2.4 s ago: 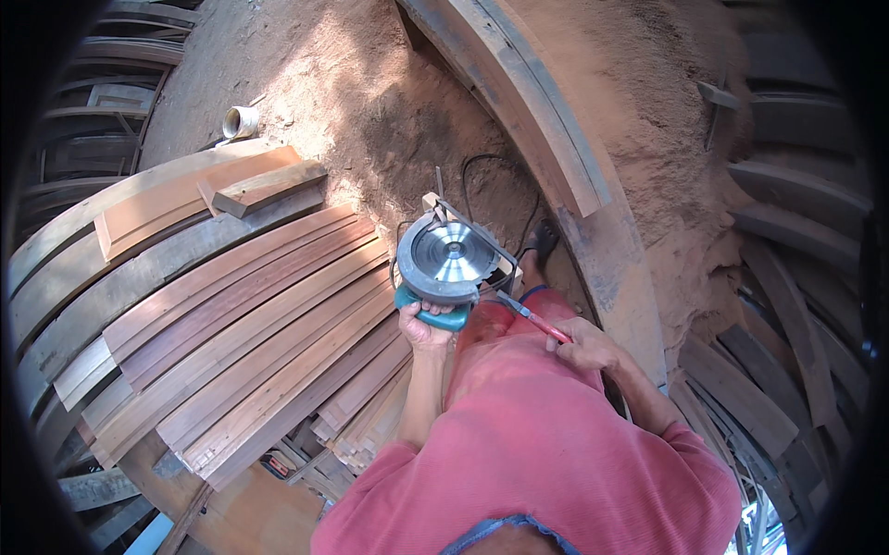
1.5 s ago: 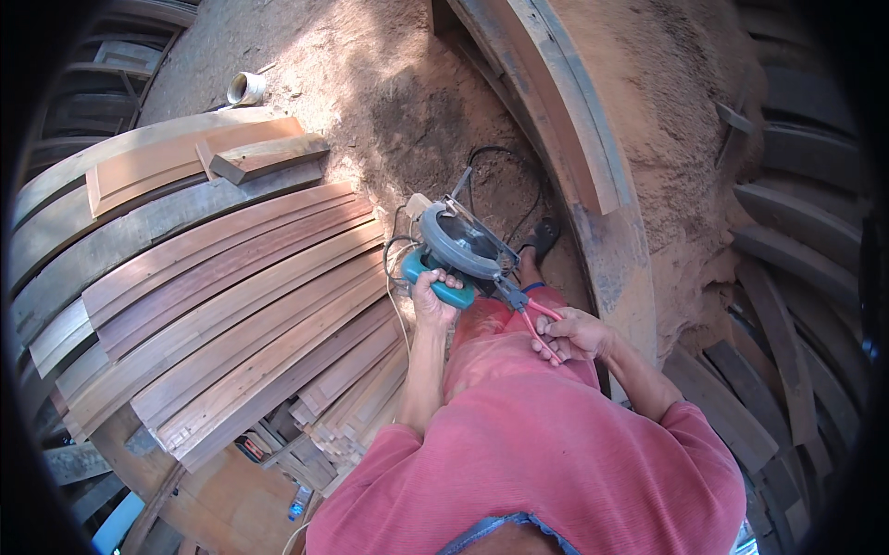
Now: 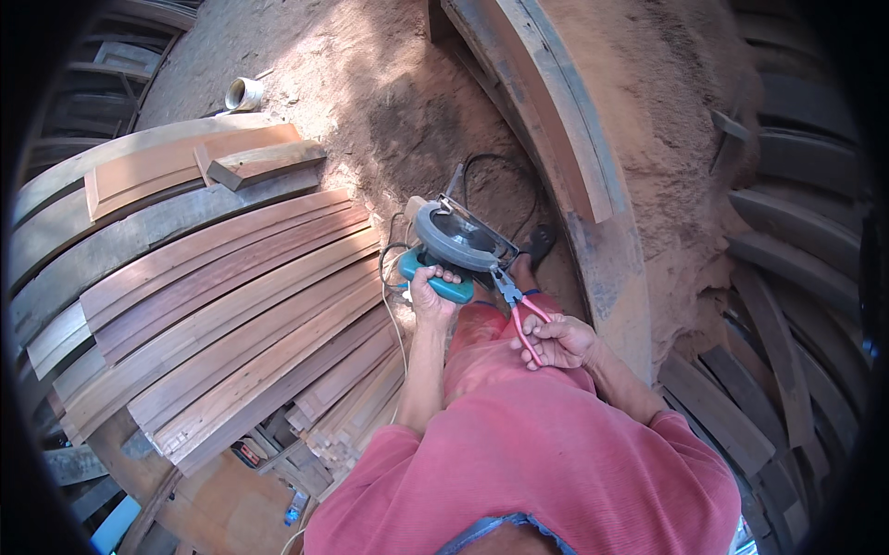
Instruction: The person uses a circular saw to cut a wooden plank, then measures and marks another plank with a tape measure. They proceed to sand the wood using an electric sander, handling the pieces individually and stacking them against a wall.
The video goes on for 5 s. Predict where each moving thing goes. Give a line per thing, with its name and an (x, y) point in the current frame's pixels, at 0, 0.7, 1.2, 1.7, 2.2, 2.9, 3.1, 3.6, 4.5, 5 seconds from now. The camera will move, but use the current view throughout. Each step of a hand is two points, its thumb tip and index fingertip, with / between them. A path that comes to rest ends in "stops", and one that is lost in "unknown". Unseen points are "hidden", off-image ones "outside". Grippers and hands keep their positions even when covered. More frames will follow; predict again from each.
teal circular saw: (451, 247) (453, 247) (453, 248) (454, 249) (455, 247) (466, 237) (462, 240) (468, 263) (350, 261) (339, 198)
red-handled pliers: (520, 305) (518, 303) (518, 308) (523, 312) (523, 313) (538, 303) (542, 306) (622, 274) hidden hidden
white power strip with cord: hidden hidden hidden hidden hidden hidden hidden (407, 300) (308, 345) (410, 295)
left hand: (432, 268)/(432, 272) (437, 267)/(436, 272) (436, 266)/(436, 270) (440, 268)/(436, 271) (443, 268)/(440, 268) (454, 258)/(450, 261) (447, 258)/(444, 261) (440, 270)/(441, 274) (299, 298)/(315, 272) (177, 341)/(155, 360)
right hand: (535, 329)/(527, 329) (538, 329)/(530, 332) (533, 336)/(527, 337) (528, 338)/(528, 346) (531, 332)/(531, 348) (544, 325)/(542, 338) (546, 328)/(537, 338) (618, 305)/(624, 294) (322, 291)/(321, 277) (314, 237)/(318, 227)

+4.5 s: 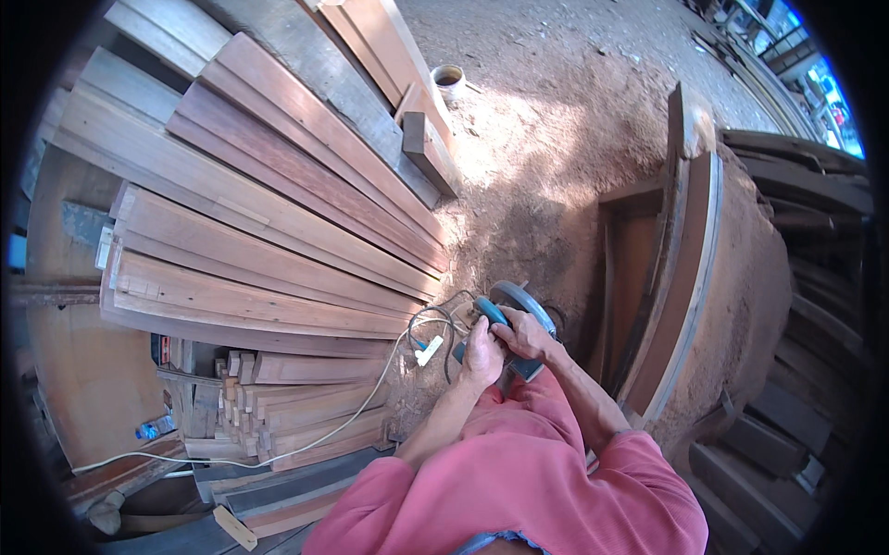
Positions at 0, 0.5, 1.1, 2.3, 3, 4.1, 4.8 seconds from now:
teal circular saw: (515, 323) (505, 259) (499, 203) (491, 236) stops
thick planed wooden plank: (702, 284) (702, 284) (702, 284) (702, 284) (704, 301) (700, 369) (717, 399)
left hand: (484, 318)/(500, 309) (295, 200)/(250, 181) (300, 182)/(259, 180) (302, 187)/(270, 178) (412, 231)/(399, 207) (679, 393)/(667, 357) (699, 389)/(731, 383)
right hand: (496, 328)/(494, 314) (474, 268)/(476, 262) (472, 217)/(476, 219) (506, 281)/(508, 271) (664, 392)/(668, 403) (671, 446)/(660, 447) (698, 475)/(690, 461)

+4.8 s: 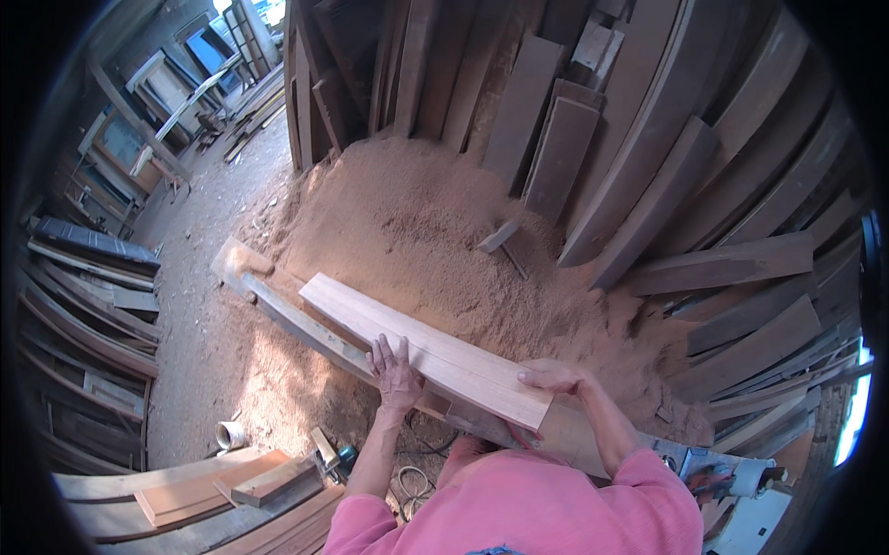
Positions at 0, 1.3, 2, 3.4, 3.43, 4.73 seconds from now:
thick planed wooden plank: (424, 352) (508, 286) (681, 245) (761, 371) (759, 371) (789, 298)
wide dusty board with a knot: (725, 264) (725, 264) (725, 264) (735, 251) (733, 250) (725, 229)
left hand: (414, 374)/(400, 338) (431, 302)/(423, 278) (605, 310)/(599, 285) (780, 253)/(781, 218) (780, 252)/(781, 218) (775, 223)/(766, 199)
right hand: (518, 378)/(509, 373) (527, 296)/(531, 276) (779, 305)/(763, 259) (777, 385)/(766, 375) (776, 385)/(764, 375) (807, 318)/(802, 306)

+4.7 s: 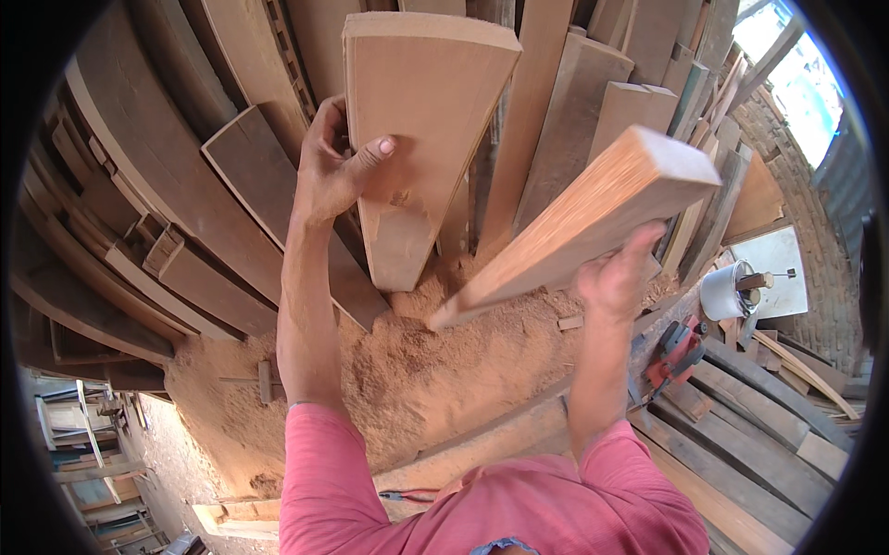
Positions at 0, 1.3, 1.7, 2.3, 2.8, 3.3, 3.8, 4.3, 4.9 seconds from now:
thick planed wooden plank: (576, 229) (453, 154) stops
wide dusty board with a knot: (414, 160) (375, 136) (373, 131) (384, 131) (389, 128) (380, 137) (432, 145) (398, 139) (344, 129)
left hand: (402, 141)/(369, 101) (356, 86)/(328, 69) (352, 102)/(313, 72) (376, 116)/(336, 83) (379, 123)/(335, 95) (378, 130)/(363, 125) (403, 149)/(386, 143) (356, 157)/(347, 145) (382, 280)/(358, 258)
right hand: (657, 236)/(635, 179) (481, 157)/(496, 131) (477, 271)/(488, 275) (517, 333)/(525, 336) (525, 326)/(533, 328) (530, 238)/(533, 231) (457, 116)/(471, 96) (411, 90)/(425, 59) (394, 188)/(395, 145)

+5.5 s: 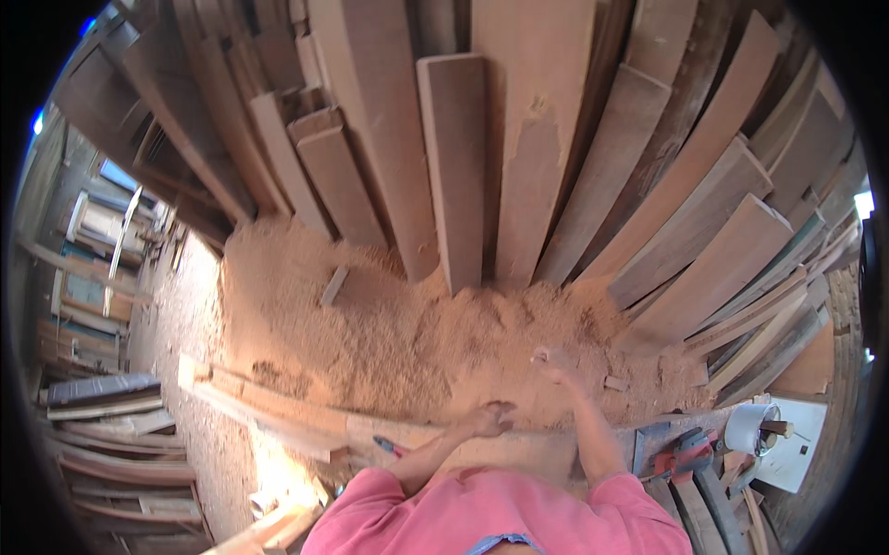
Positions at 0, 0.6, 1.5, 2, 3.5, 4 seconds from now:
red-handled pliers: (392, 447) (392, 447) (402, 448) (413, 456) (401, 445) (401, 445)
long plank with dark-stained edge: (267, 418) (267, 418) (248, 437) (275, 441) (315, 445) (277, 427)
left hand: (511, 423)/(512, 405) (436, 453)/(439, 449) (308, 447)/(304, 441) (337, 452)/(340, 440) (299, 429)/(300, 418) (244, 431)/(258, 407)
right hand: (535, 359)/(540, 357) (493, 429)/(500, 422) (368, 451)/(374, 443) (370, 440)/(373, 432) (487, 441)/(492, 430) (445, 448)/(445, 448)

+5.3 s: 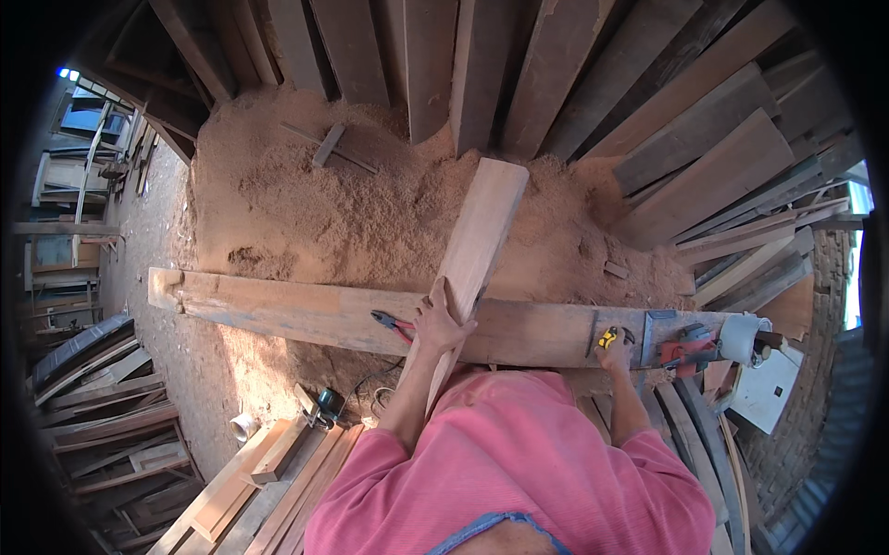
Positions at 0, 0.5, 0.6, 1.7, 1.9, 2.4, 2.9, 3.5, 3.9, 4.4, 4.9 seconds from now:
long plank with dark-stained edge: (454, 291) (461, 313) (457, 316) (463, 313) (463, 313) (463, 313) (462, 317) (471, 323) (469, 319) (463, 328) (419, 335)
yellow tape measure: (608, 339) (614, 340) (607, 337) (502, 320) (518, 316) (519, 317) (546, 315) (568, 331) (570, 342) (570, 342) (562, 342)
left hand: (472, 325)/(438, 278) (482, 326)/(455, 287) (481, 327)/(453, 289) (466, 304)/(466, 304) (445, 290)/(443, 291) (450, 289)/(446, 289) (480, 348)/(445, 308) (464, 354)/(466, 321) (444, 360)/(466, 336) (451, 351)/(435, 336) (399, 357)/(404, 347)
right hand: (597, 352)/(624, 329) (604, 348)/(613, 334) (605, 343)/(603, 332) (498, 332)/(499, 306) (512, 327)/(512, 303) (513, 329)/(514, 305) (537, 325)/(545, 304) (559, 341)/(572, 314) (509, 307)/(493, 304) (478, 311)/(471, 313) (555, 355)/(564, 326)

